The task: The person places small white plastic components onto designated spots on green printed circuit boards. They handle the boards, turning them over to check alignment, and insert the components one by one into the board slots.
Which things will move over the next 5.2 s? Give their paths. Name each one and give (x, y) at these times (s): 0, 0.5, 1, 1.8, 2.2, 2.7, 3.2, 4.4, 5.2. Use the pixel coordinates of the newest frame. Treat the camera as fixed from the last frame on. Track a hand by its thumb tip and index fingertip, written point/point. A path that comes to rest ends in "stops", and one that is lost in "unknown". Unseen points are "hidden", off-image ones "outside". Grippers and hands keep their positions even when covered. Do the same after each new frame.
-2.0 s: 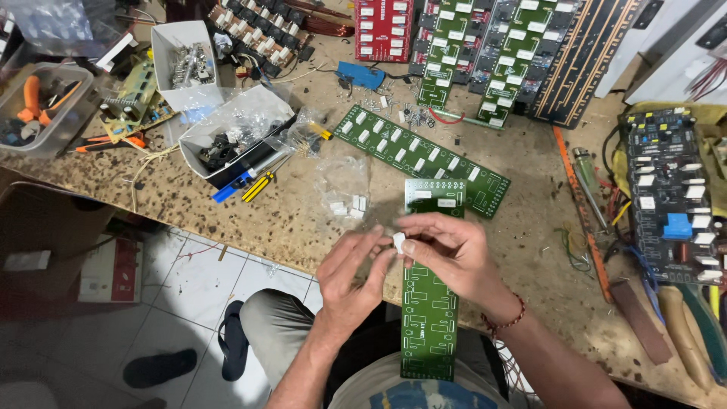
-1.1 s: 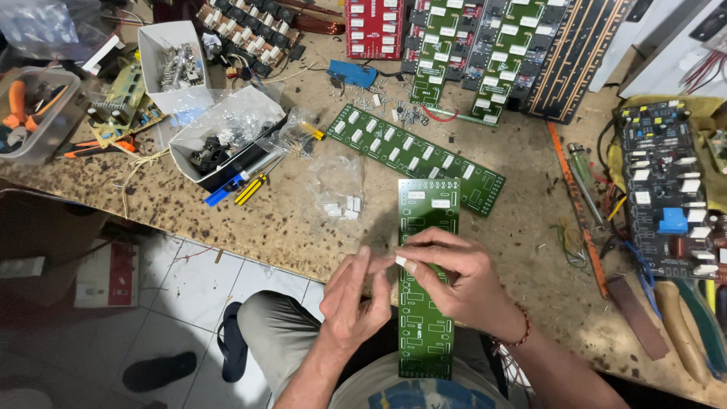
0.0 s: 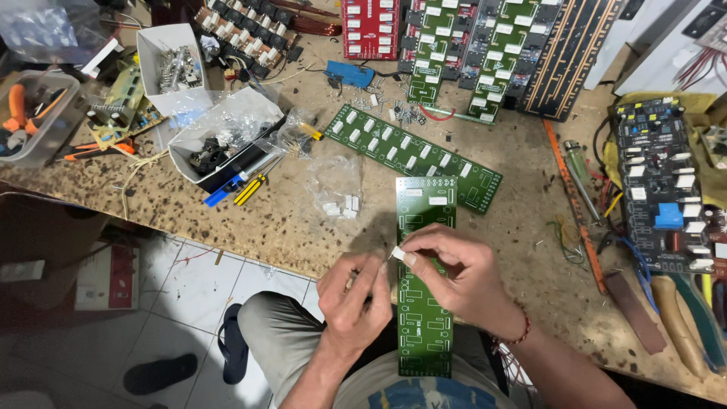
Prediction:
small white rectangular component: (399, 253) (396, 259) (397, 260) (391, 256) (389, 253) (389, 255) (400, 249) (435, 248) (455, 237)
left hand: (377, 263)/(381, 257) (388, 259)/(383, 262) (375, 274)/(376, 276) (384, 260)/(381, 261) (383, 262)/(381, 255) (382, 261)/(381, 257) (395, 257)/(390, 252) (402, 254)/(383, 223) (411, 254)/(403, 232)
right hand: (405, 261)/(401, 252) (402, 266)/(397, 259) (407, 260)/(398, 255) (391, 263)/(398, 251) (400, 264)/(397, 250) (407, 266)/(399, 254) (417, 246)/(405, 226) (442, 252)/(439, 250) (458, 244)/(458, 231)

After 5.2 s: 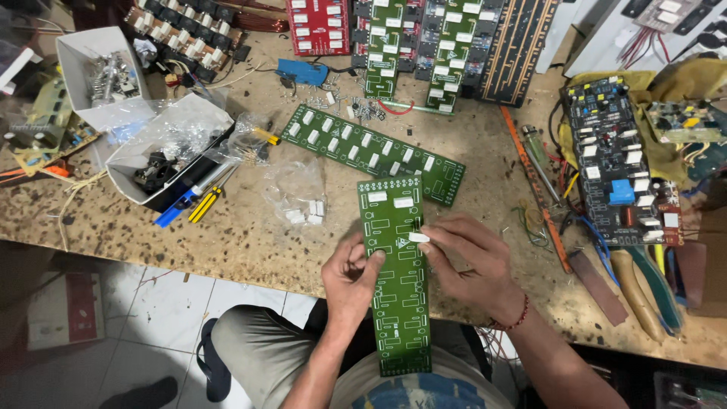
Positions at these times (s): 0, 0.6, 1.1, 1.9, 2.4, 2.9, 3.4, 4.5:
small white rectangular component: (419, 237) (420, 236) (439, 233) (437, 236) (432, 239) hidden hidden hidden
left hand: (380, 255)/(370, 233) (386, 262)/(377, 236) (385, 260)/(377, 238) (387, 261)/(375, 234) (388, 263)/(377, 241) (389, 264)/(379, 242) (386, 268)/(365, 232) (387, 272)/(398, 245)
right hand: (423, 244)/(422, 232) (425, 243)/(425, 231) (440, 245)/(438, 226) (435, 244)/(437, 224) (432, 244)/(433, 233) (421, 252)/(418, 245) stops

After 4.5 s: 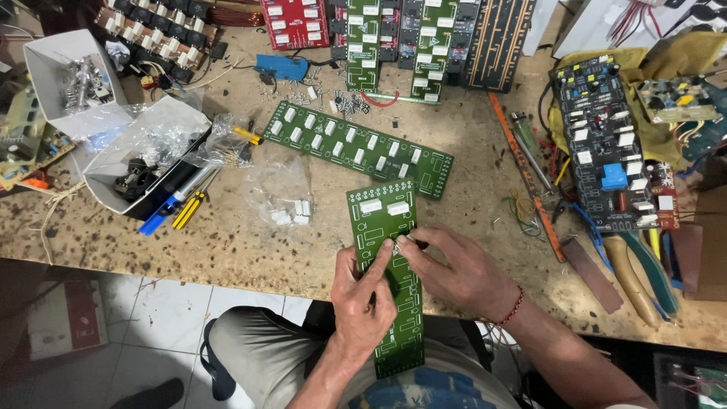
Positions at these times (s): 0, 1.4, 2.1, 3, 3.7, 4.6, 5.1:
small white rectangular component: hidden (394, 241) (396, 247) (398, 253) (392, 256) (405, 245) (405, 231)
left hand: (377, 271)/(386, 244) (391, 251)/(374, 234) (385, 259)/(377, 242) (391, 258)/(374, 249) (387, 263)/(371, 261) (404, 253)/(377, 223) (270, 198)/(269, 187)
right hand: (412, 254)/(404, 243) (424, 249)/(402, 243) (410, 253)/(402, 245) (419, 260)/(424, 235) (399, 256)/(413, 265) (410, 248)/(396, 234) (428, 243)/(430, 219)

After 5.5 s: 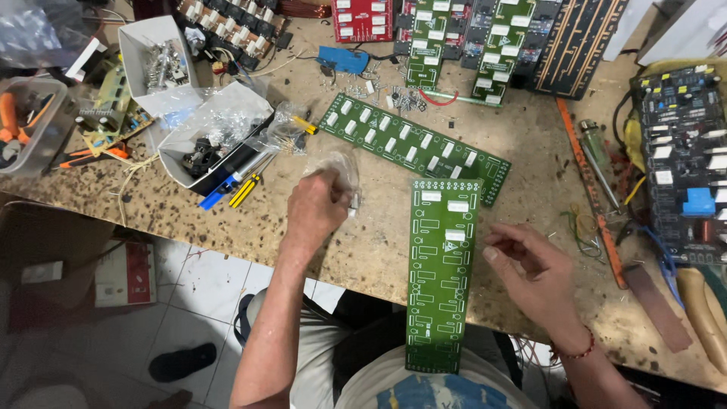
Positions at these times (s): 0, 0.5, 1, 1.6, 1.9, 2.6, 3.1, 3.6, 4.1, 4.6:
small white rectangular component: hidden hidden (337, 205) (423, 274) (421, 277) (426, 275) (432, 285) (438, 310) stops
left hand: (349, 201)/(344, 186) (338, 209)/(355, 196) (340, 208)/(340, 207) (423, 284)/(427, 262) (422, 286)/(432, 273) (423, 281)/(432, 279) (432, 289)/(437, 291) (438, 310)/(444, 309) (439, 311)/(441, 315) (440, 313)/(452, 310)
right hand: (485, 249)/(491, 225) (478, 263)/(477, 242) (478, 269)/(485, 248) (435, 286)/(434, 271) (456, 286)/(423, 281) (448, 286)/(438, 277) (444, 294)/(442, 285) (447, 315)/(441, 300) (452, 311)/(444, 302) (455, 307)/(442, 302)

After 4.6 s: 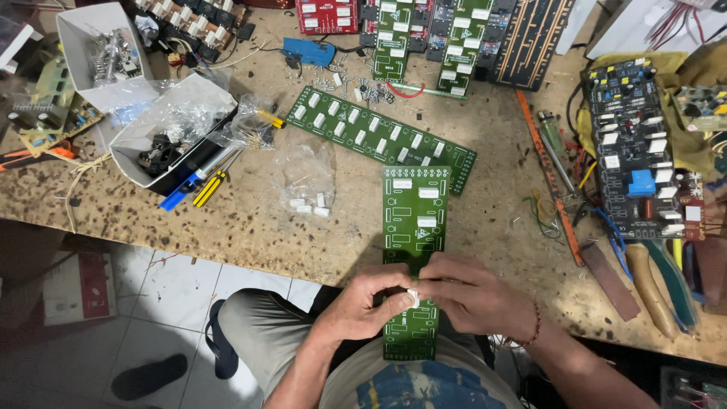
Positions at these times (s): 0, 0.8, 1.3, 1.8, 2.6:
small white rectangular component: (412, 298) (403, 276) (409, 265) (407, 267) (401, 219)
left hand: (413, 299)/(424, 295) (401, 281)/(413, 270) (396, 273)/(397, 251) (401, 279)/(397, 261) (396, 226)/(398, 213)
right hand: (427, 291)/(414, 287) (421, 276)/(398, 277) (419, 271)/(410, 257) (419, 272)/(417, 267) (435, 253)/(439, 222)

